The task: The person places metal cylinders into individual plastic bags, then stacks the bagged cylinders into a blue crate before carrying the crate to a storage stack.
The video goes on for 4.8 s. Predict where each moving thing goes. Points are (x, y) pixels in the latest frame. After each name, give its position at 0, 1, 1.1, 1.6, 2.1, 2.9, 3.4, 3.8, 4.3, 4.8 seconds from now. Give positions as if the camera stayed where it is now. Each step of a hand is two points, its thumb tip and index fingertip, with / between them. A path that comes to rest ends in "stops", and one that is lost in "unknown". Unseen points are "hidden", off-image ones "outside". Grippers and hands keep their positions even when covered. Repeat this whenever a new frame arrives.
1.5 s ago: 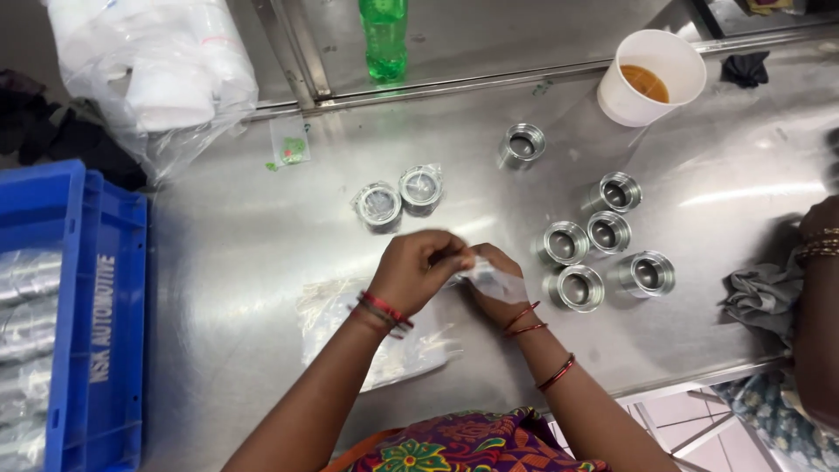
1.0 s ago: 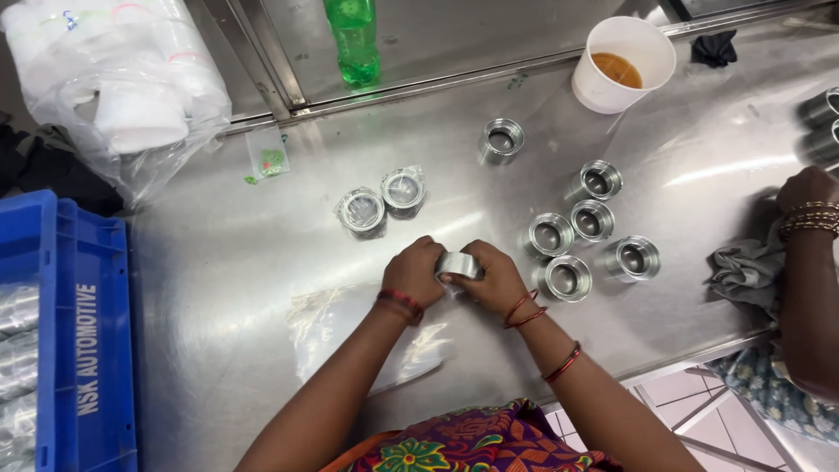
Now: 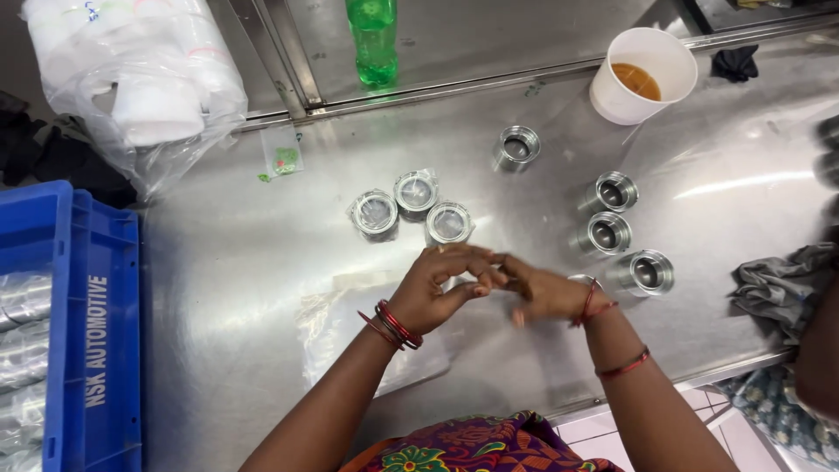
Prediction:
metal cylinder: (538, 233) (505, 205) (514, 205) stops
metal cylinder: (516, 148) (516, 148) (516, 148) (506, 290) (485, 308) (549, 245) (533, 243) stops
metal cylinder: (581, 295) (581, 295) (581, 295) (581, 295) (581, 295) (581, 295) (504, 335) (513, 313) (502, 299) (523, 183)
metal cylinder: (606, 235) (606, 235) (606, 235) (606, 235) (606, 235) (606, 235) (606, 235) (606, 235) (606, 235) (570, 232)
left hand: (489, 288)/(488, 286) (456, 327)/(451, 317) (454, 318)/(449, 312) (461, 291)/(458, 282) (455, 306)/(456, 298) (458, 340)/(454, 334) (476, 323)/(476, 314) (492, 315)/(495, 307) (482, 307)/(476, 294) (436, 341)/(430, 340)
right hand: (496, 301)/(489, 266) (507, 237)/(499, 199) (527, 177)/(517, 117) (505, 306)/(495, 274) (450, 308)/(457, 287) (514, 297)/(511, 239) (503, 335)/(500, 292) (477, 326)/(484, 298) (486, 313)/(492, 290) (530, 253)/(579, 206)

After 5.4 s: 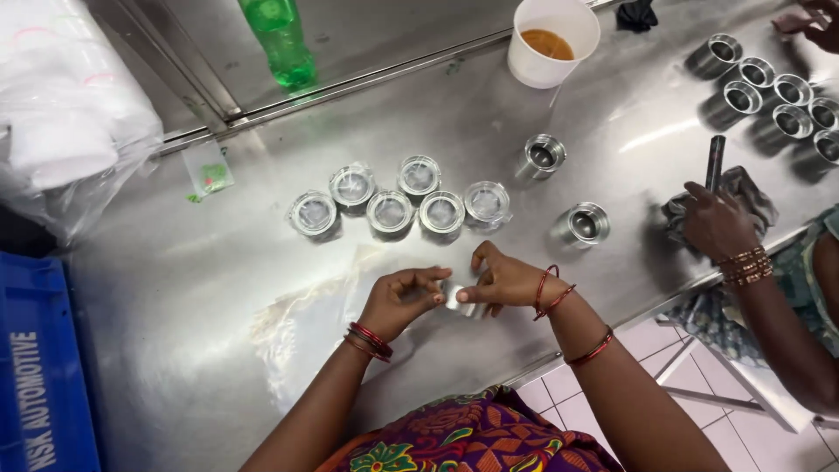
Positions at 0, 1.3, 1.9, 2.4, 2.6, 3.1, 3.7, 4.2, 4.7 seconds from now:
metal cylinder: (461, 296) (495, 267) (481, 206) stops
metal cylinder: (583, 224) (583, 224) (541, 272) (467, 313) (455, 284) (453, 281) (478, 258) stops
metal cylinder: (541, 156) (541, 156) (541, 156) (541, 156) (541, 156) (541, 156) (536, 196) (487, 295) (463, 347)
left hand: (441, 299)/(441, 293) (433, 306)/(426, 285) (435, 300)/(436, 299) (460, 291)/(458, 288) (447, 289)/(445, 277) (446, 289)/(438, 277) (433, 313)/(433, 313) (449, 294)/(451, 286) (491, 328)/(479, 287)
right hand: (461, 298)/(479, 268) (496, 288)/(500, 274) (544, 289)/(542, 247) (464, 338)/(454, 295) (444, 284)/(464, 272) (447, 295)/(460, 271) (543, 208)/(533, 168) (488, 293)/(490, 265) (484, 297)/(490, 279)

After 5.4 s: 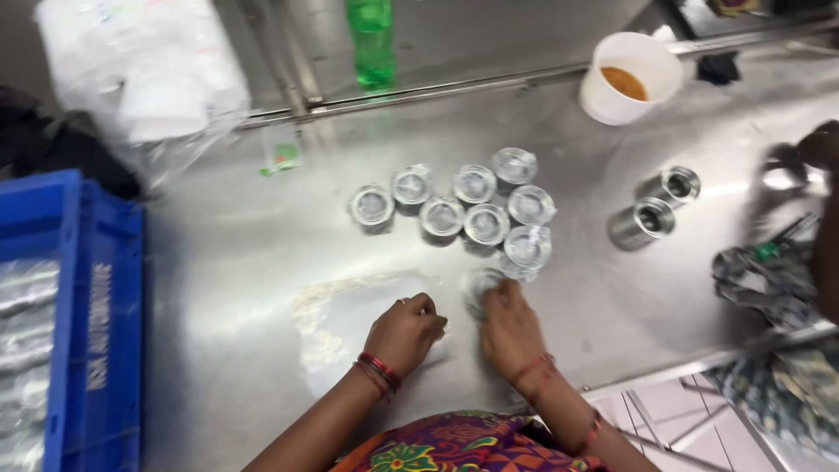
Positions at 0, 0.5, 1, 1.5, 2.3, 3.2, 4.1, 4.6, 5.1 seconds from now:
metal cylinder: (527, 246) (527, 246) (527, 246) (527, 246) (509, 198) (500, 172) stops
metal cylinder: (485, 290) (462, 238) stops
metal cylinder: (644, 223) (623, 225) (523, 299) (481, 291) (499, 234) (506, 212) stops
metal cylinder: (674, 187) (674, 187) (674, 187) (674, 187) (674, 187) (472, 305) (473, 290) (464, 242) (464, 242)
metal cylinder: hidden hidden hidden hidden hidden (554, 230) (554, 230) (546, 225) (476, 310)
left hand: (441, 328)/(444, 326) (445, 329)/(442, 328) (485, 316)/(488, 310) (469, 312)/(467, 280) (458, 331)/(461, 328) (458, 312)/(458, 306) (462, 307)/(455, 285) (456, 336)/(452, 329) (450, 309)/(451, 303)
right hand: (485, 323)/(485, 298) (589, 243)/(618, 211) (505, 331)/(502, 295) (477, 304)/(485, 291) (478, 272)/(522, 193) (478, 308)/(484, 274) (461, 305)/(477, 289) (514, 258)/(527, 209) (486, 320)/(491, 277)

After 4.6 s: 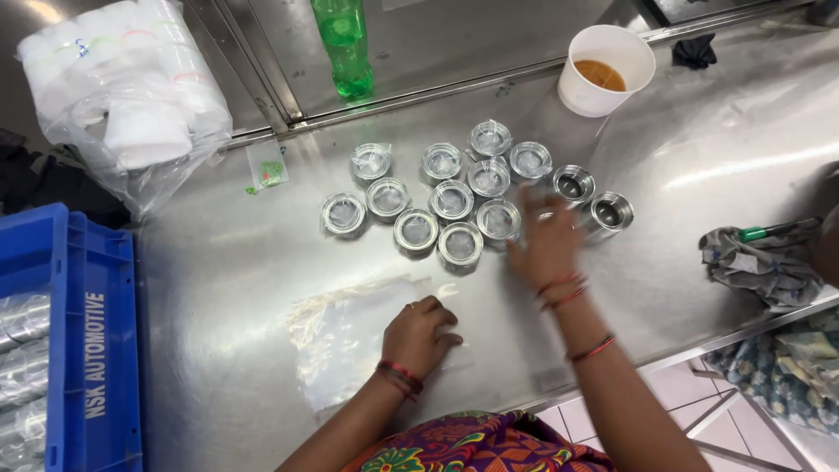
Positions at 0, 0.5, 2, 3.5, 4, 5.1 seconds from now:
metal cylinder: (416, 231) (416, 231) (416, 231) (416, 231) (415, 235) (397, 208)
metal cylinder: (460, 245) (460, 245) (460, 245) (460, 245) (460, 239) (439, 197)
metal cylinder: (572, 185) (572, 185) (572, 185) (572, 185) (572, 185) (515, 306)
metal cylinder: (540, 214) (475, 305) (516, 250) (516, 250) (504, 240) (481, 183)
metal cylinder: (607, 214) (607, 214) (607, 214) (479, 299) (481, 280) (475, 225)
left hand: (457, 332)/(453, 325) (449, 306)/(450, 299) (451, 313)/(448, 313) (462, 305)/(462, 287) (454, 267)/(451, 247) (466, 300)/(466, 296)
right hand: (511, 247)/(521, 196) (486, 313)/(489, 268) (573, 223)/(622, 178) (472, 310)/(485, 288) (467, 314)/(514, 235) (502, 302)/(505, 279)

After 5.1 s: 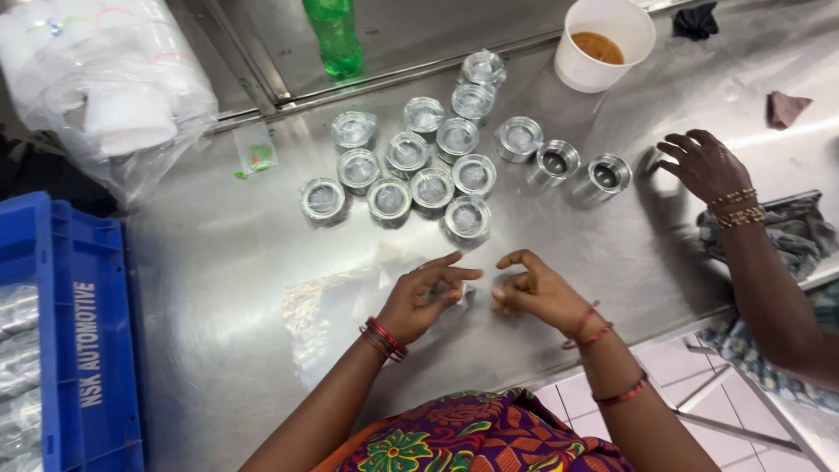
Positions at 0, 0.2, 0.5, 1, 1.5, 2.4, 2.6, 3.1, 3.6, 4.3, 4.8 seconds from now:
metal cylinder: (505, 296) (488, 292) (461, 284) (511, 266) (524, 198) stops
metal cylinder: (556, 161) (556, 161) (556, 161) (556, 161) (560, 177) (490, 270) (477, 272) (506, 238) stops
metal cylinder: (604, 177) (604, 177) (604, 177) (604, 177) (604, 177) (604, 177) (604, 177) (604, 177) (565, 266) (474, 292) (482, 284)
left hand: (459, 291)/(460, 287) (485, 293)/(483, 285) (455, 301)/(450, 276) (460, 301)/(452, 268) (454, 294)/(455, 293) (460, 284)/(458, 274) (459, 281)/(457, 264) (435, 312)/(433, 307) (446, 298)/(446, 293) (453, 292)/(456, 285) (471, 302)/(458, 285)
right hand: (496, 293)/(499, 270) (467, 346)/(458, 273) (465, 287)/(475, 277) (499, 282)/(504, 271) (552, 215)/(552, 163) (469, 283)/(480, 267) (477, 294)/(477, 268) (516, 266)/(505, 236) (556, 297)/(553, 245) (466, 291)/(477, 278) (472, 302)/(476, 272)

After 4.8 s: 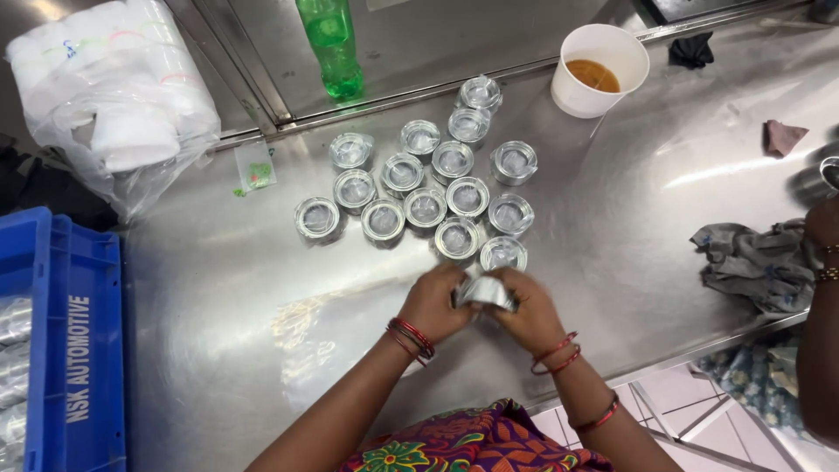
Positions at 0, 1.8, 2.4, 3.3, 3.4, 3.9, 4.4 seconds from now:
metal cylinder: (316, 219) (316, 219) (316, 219) (316, 219) (316, 219) (394, 152) (390, 171)
metal cylinder: (383, 220) hidden hidden hidden (437, 172) (463, 173) (447, 189)
metal cylinder: (425, 208) hidden hidden hidden hidden (475, 165) (382, 183)
metal cylinder: (456, 239) (462, 253) (38, 320) outside stops
metal cylinder: (503, 256) (519, 247) (78, 301) outside outside hidden hidden
metal cylinder: (485, 292) (545, 253) (108, 281) (45, 256) (38, 253) stops
left hand: (477, 313)/(464, 296) (487, 257)/(455, 218) (76, 263)/(74, 261) (130, 250)/(131, 210) (245, 219)/(248, 183) (412, 181)/(404, 134) (405, 195)/(398, 152)
right hand: (478, 313)/(481, 284) (508, 301)/(492, 254) (143, 234)/(149, 237) (379, 171)/(397, 140) (422, 186)/(448, 142) (461, 192)/(471, 149) (451, 214)/(455, 162)

